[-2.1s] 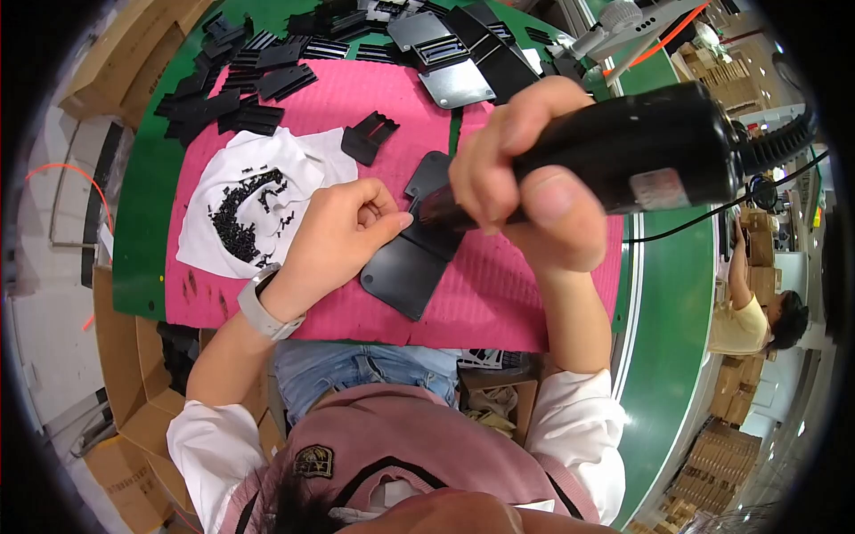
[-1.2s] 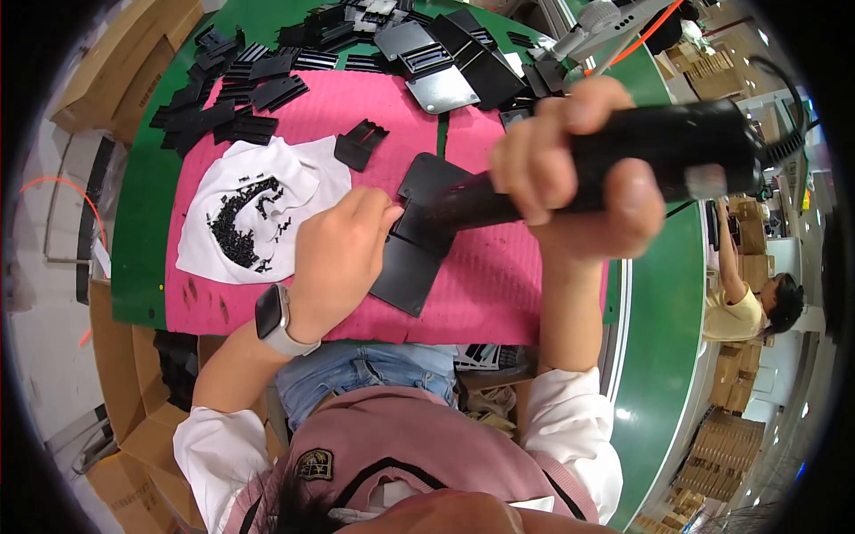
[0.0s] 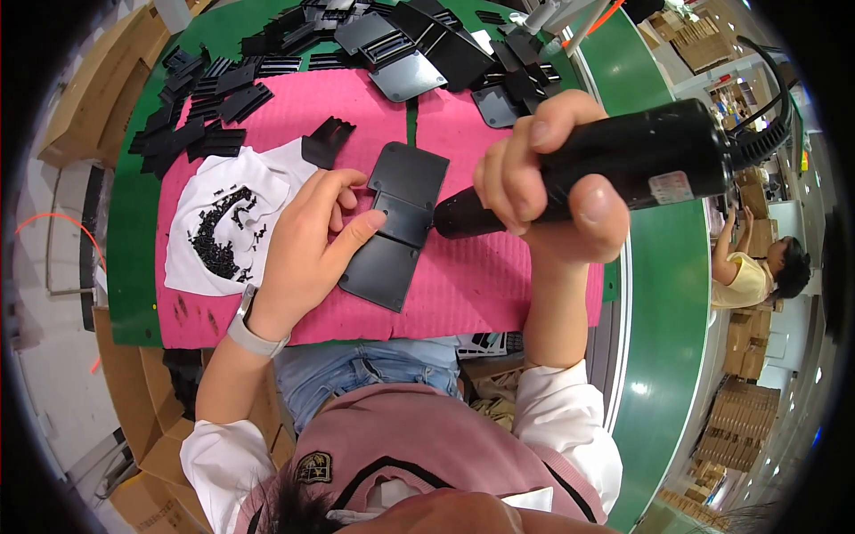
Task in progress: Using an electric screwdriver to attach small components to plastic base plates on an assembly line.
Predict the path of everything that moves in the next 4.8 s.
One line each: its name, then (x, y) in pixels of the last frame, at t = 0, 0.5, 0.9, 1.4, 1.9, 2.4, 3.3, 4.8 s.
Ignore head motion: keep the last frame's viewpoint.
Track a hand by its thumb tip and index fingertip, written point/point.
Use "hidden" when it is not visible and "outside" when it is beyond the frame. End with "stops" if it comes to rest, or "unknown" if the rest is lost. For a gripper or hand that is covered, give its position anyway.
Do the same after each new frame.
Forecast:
black electric screwdriver: (594, 167) (564, 179) (575, 194) (597, 205) (606, 209) stops
black plastic base plate: (397, 224) (395, 225) (400, 221) (383, 224) (301, 254) (107, 330) hidden hidden
black plastic base plate: (390, 52) (390, 52) (390, 52) (390, 52) (390, 52) (390, 52) (217, 166) (318, 207)
left hand: (380, 219)/(363, 185) (386, 228)/(368, 206) (389, 223)/(372, 201) (361, 245)/(339, 202) (318, 270)/(251, 163) (74, 328)/(84, 307) (180, 185)/(187, 152) (301, 202)/(311, 173)
right hand: (600, 188)/(539, 122) (505, 223)/(487, 160) (458, 238)/(469, 177) (582, 207)/(609, 178) (332, 292)/(343, 260) (350, 122)/(364, 68) (245, 175)/(247, 120) (325, 202)/(315, 170)

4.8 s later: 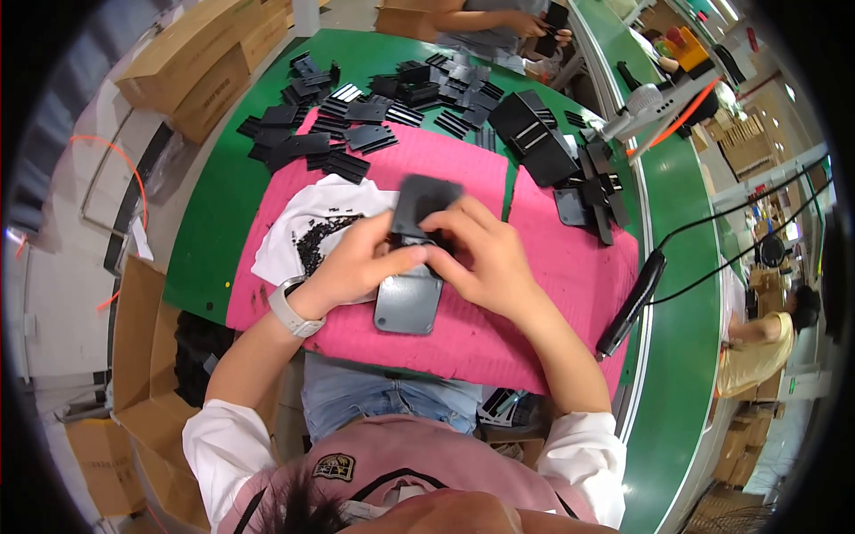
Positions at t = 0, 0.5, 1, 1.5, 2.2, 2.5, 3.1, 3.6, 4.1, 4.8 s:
black electric screwdriver: (633, 304) (633, 304) (634, 303) (650, 290) (624, 332) (620, 308) (596, 285) (603, 276) (601, 280) (621, 280)
black plastic base plate: (418, 254) (443, 276) (443, 276) (443, 276) (443, 276) (443, 276) (440, 282) (444, 281) stops
small black plastic clip: (425, 247) (449, 274) stops
left hand: (421, 247)/(428, 225) (353, 239)/(346, 224) (316, 223)/(313, 218) (405, 241)/(412, 246) (455, 281)/(464, 272) (405, 268)/(420, 243) (408, 272)/(427, 250) (401, 270)/(417, 258) (437, 238)/(416, 244) (443, 250)/(432, 255)
right hand: (437, 253)/(438, 225) (581, 276)/(582, 271) (631, 292)/(655, 290) (666, 304)/(657, 235) (677, 388)/(672, 306) (642, 333)/(625, 263) (519, 278)/(529, 235) (640, 290)/(608, 239) (651, 302)/(624, 244) (644, 288)/(628, 238)

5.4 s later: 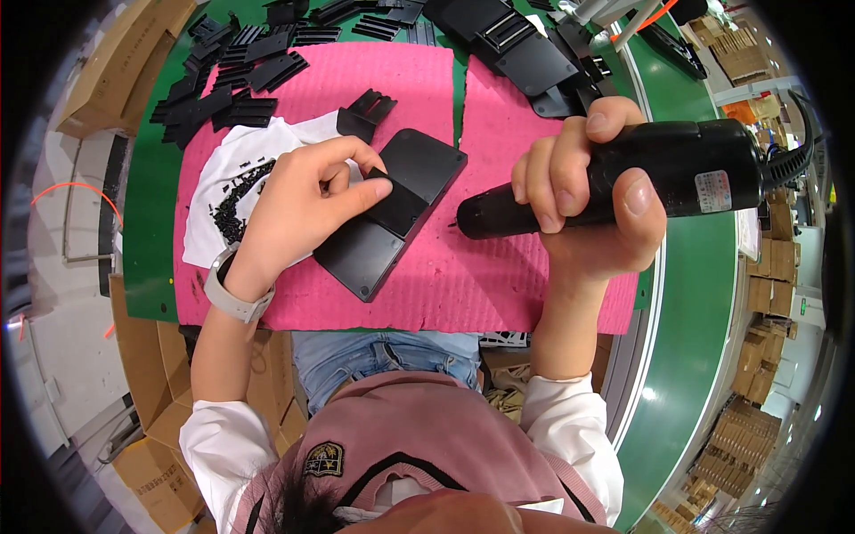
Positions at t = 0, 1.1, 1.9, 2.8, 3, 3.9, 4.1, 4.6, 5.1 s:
black electric screwdriver: (615, 180) (659, 210) (525, 131) (520, 136) (515, 134) (514, 135) (518, 134) (521, 131) (529, 132)
black plastic base plate: (393, 212) (421, 241) (443, 255) (458, 260) (454, 263) (467, 269) (470, 269) stops
small black plastic clip: (395, 204) (423, 235) (441, 242) (459, 249) (457, 248) (467, 254) (470, 251) (480, 253) (478, 262)
left hand: (379, 194)/(370, 183) (408, 216)/(350, 208) (400, 207)/(357, 253) (440, 239)/(391, 250) (431, 228)/(389, 253) (439, 283)/(421, 250) (442, 281)/(422, 251) (469, 275)/(443, 225) (486, 249)/(469, 219)
right hand: (642, 186)/(599, 112) (682, 214)/(645, 131) (583, 90)/(544, 84) (591, 103)/(542, 96) (588, 100)/(540, 93) (583, 101)/(539, 96) (587, 102)/(543, 97) stops

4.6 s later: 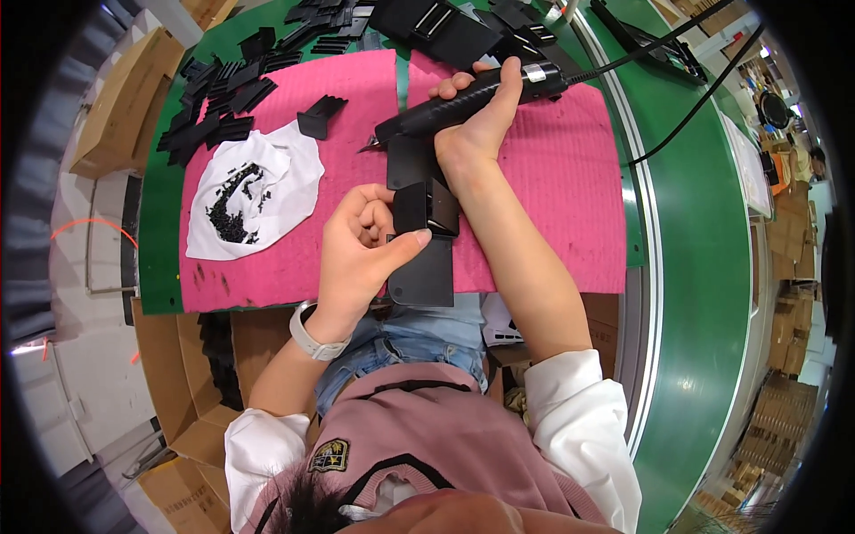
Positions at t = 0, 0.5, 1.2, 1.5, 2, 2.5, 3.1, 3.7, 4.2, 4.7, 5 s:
black electric screwdriver: (464, 103) (468, 101) (564, 93) (576, 151) (576, 178) (567, 182) (566, 153) (568, 162) (570, 107) (462, 95) (506, 100)
black plastic base plate: (421, 220) (419, 224) (389, 211) stops
small black plastic clip: (426, 210) (427, 218) (400, 208) (398, 204) (399, 205) (400, 205) (394, 205) (394, 206) (385, 206) stops
left hand: (423, 235)/(397, 195) (435, 208)/(422, 187) (393, 195)/(397, 185) (402, 200)/(398, 184) (399, 204)/(397, 189) (402, 200)/(400, 190) (394, 195)/(393, 191) (395, 196)/(389, 193) (363, 165)/(347, 175) (294, 147)/(357, 139) (334, 173)/(353, 170)
right hand: (519, 61)/(483, 68) (515, 56)/(477, 63) (662, 65)/(592, 25) (669, 181)/(555, 80) (655, 243)/(560, 113) (599, 253)/(530, 152) (543, 224)/(493, 147) (564, 219)/(498, 147) (695, 141)/(548, 34) (574, 66)/outside (646, 71)/outside

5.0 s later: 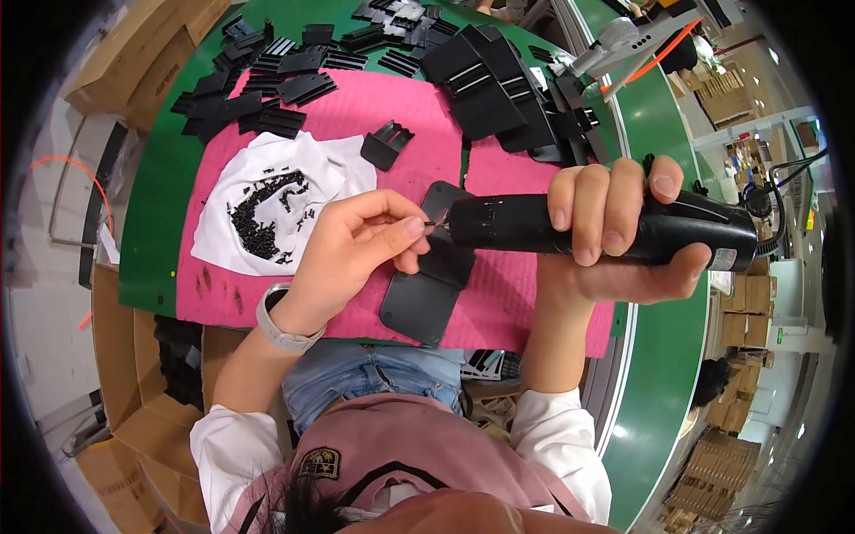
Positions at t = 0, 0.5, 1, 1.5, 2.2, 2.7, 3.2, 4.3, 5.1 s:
black electric screwdriver: (608, 227) (604, 239) (613, 228) (586, 212) (592, 220) (613, 253) stops
black plastic base plate: (432, 263) (432, 263) (432, 263) (432, 267) (436, 271) (428, 203) (367, 235) hidden hidden
black plastic base plate: (470, 81) (470, 81) (470, 81) (470, 81) (470, 81) (470, 81) (470, 81) (361, 120) (211, 128)
small black plastic clip: (445, 262) (445, 262) (445, 262) hidden hidden (429, 202) hidden hidden hidden
left hand: (416, 225)/(427, 223) (408, 220)/(418, 217) (420, 223)/(413, 203) (419, 251)/(413, 230) (430, 256)/(416, 225) (347, 217)/(333, 173) (359, 250)/(351, 210) (221, 201)/(235, 160) (155, 132)/(187, 105)
right hand: (717, 270)/(682, 183) (706, 288)/(669, 195) (696, 252)/(641, 167) (512, 271)/(493, 191) (605, 294)/(526, 183) (598, 226)/(643, 193) (373, 302)/(407, 261) (388, 194)/(429, 111) (374, 237)/(374, 228)

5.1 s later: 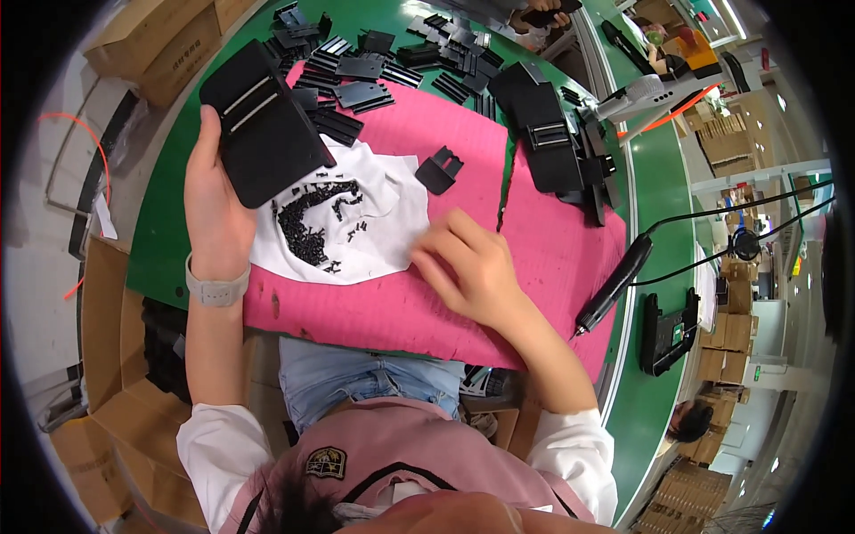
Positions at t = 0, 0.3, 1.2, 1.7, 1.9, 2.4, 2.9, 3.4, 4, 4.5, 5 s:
black electric screwdriver: (616, 284) (616, 284) (616, 284) (616, 284) (616, 284) (616, 284) (616, 284) (616, 284) (613, 286) (668, 263) (641, 263)
black plastic base plate: (263, 120) (264, 123) (443, 215) (453, 232) (450, 243) (444, 249) (441, 257) (490, 255) (494, 249) stops
small black plastic clip: hidden hidden (458, 225) (470, 236) (467, 243) (459, 249) (448, 259) (497, 251) (504, 247) stops
left hand: (204, 112)/(242, 90) (216, 116)/(244, 98) (436, 206)/(438, 180) (442, 232)/(443, 199) (445, 244)/(446, 208) (440, 243)/(444, 219) (442, 259)/(446, 236) (316, 189)/(316, 181) (319, 134)/(330, 143) (492, 231)/(487, 243) (478, 245)/(478, 241)
right hand: (418, 255)/(420, 247) (411, 113)/(411, 102) (457, 250)/(463, 224) (460, 271)/(482, 251) (451, 281)/(466, 260) (464, 285)/(476, 269) (451, 289)/(459, 265) (500, 274)/(503, 251) (609, 264)/(631, 270) (717, 289)/(700, 193) (707, 277)/(689, 219)

